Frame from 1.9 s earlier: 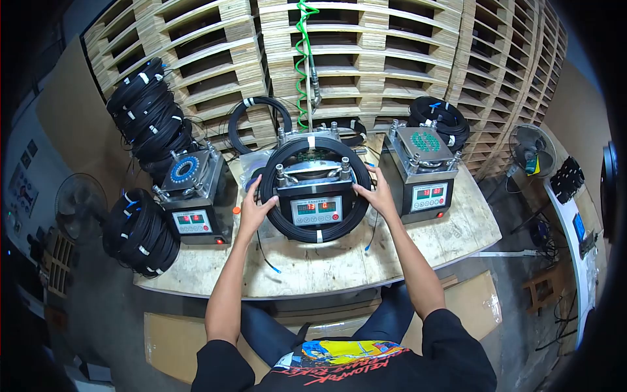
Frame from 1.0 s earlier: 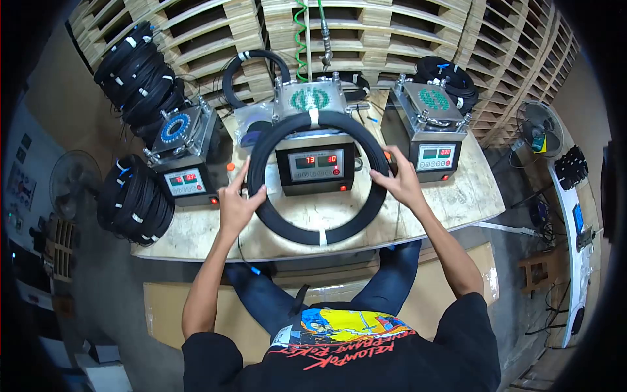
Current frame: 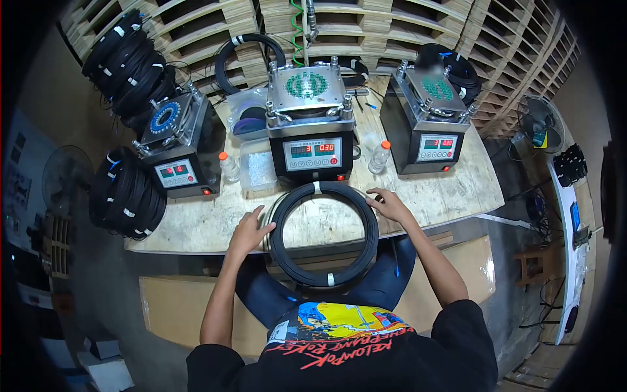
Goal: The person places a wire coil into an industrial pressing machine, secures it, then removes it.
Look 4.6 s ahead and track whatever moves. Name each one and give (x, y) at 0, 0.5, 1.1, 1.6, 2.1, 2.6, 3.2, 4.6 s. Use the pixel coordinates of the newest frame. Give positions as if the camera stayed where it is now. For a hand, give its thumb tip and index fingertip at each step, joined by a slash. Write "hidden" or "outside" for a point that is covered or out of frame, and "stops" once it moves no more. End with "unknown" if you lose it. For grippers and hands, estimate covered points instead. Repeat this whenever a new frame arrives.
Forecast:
square metal fixture plate with green ring: (308, 86) (308, 86) (300, 66) (269, 55) (268, 49) (267, 46) (261, 49) (261, 51)
metal spray gun on green coiled hose: (312, 25) (312, 25) (312, 25) (312, 25) (312, 25) (312, 25) (320, 34) (327, 26)
left hand: (273, 225)/(260, 205) (277, 108)/(269, 97) (277, 88)/(275, 78) (263, 86)/(253, 93) (265, 70)/(251, 67) (266, 80)/(252, 61) (263, 83)/(249, 63) (263, 82)/(245, 66)
right hand: (366, 201)/(368, 191) (354, 90)/(350, 91) (320, 55)/(322, 46) (301, 48)/(298, 34) (332, 68)/(324, 61) (326, 35)/(330, 24) (319, 41)/(323, 30) (325, 28)/(321, 21)

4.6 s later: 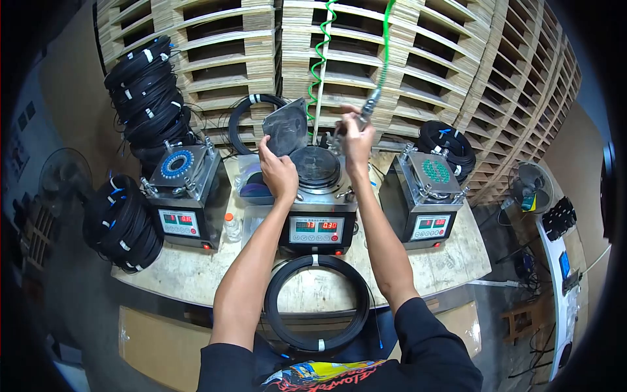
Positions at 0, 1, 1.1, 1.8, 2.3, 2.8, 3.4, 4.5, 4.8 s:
square metal fixture plate with green ring: (286, 128) (299, 128) (299, 128) (297, 129) (289, 125) stops
metal spray gun on green coiled hose: (357, 125) (385, 143) (388, 143) (380, 140) (361, 146) (364, 146) (374, 143) (349, 109) (340, 107)
round black polishing pad: (315, 166) (322, 170) (324, 171) (326, 152) (302, 139) (288, 131) (319, 163) (323, 162) (320, 169)
left hand: (281, 157)/(267, 137) (311, 179)/(323, 160) (310, 180)/(326, 162) (321, 171)/(328, 164) (296, 152)/(291, 129) (293, 148)/(288, 131) (310, 174)/(320, 161) (316, 167)/(318, 162) (311, 161)/(313, 155)
right hand: (348, 116)/(345, 107) (350, 136)/(350, 129) (352, 137)/(352, 130) (351, 137)/(353, 130) (345, 140)/(346, 123) (352, 138)/(351, 126) (360, 137)/(362, 126) (338, 100)/(336, 99) (327, 109)/(334, 113)

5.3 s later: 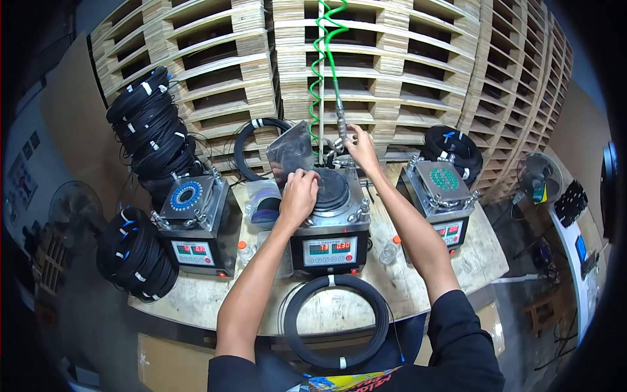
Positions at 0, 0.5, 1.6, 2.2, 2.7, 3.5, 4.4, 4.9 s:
square metal fixture plate with green ring: (291, 153) (290, 153) (328, 172) (327, 186) stops
left hand: (315, 181)/(316, 178) (284, 173)/(270, 170) (310, 190)/(297, 163) (293, 193)/(293, 169) (309, 219)/(293, 189) (297, 161)/(291, 150) (293, 165)/(294, 150) (274, 286)/(277, 280)
right hand: (346, 140)/(349, 127) (339, 177)/(337, 170) (353, 174)/(350, 163) (351, 189)/(351, 182) (355, 221)/(359, 191) (356, 162)/(357, 153) (354, 167)/(345, 152) (387, 284)/(384, 281)

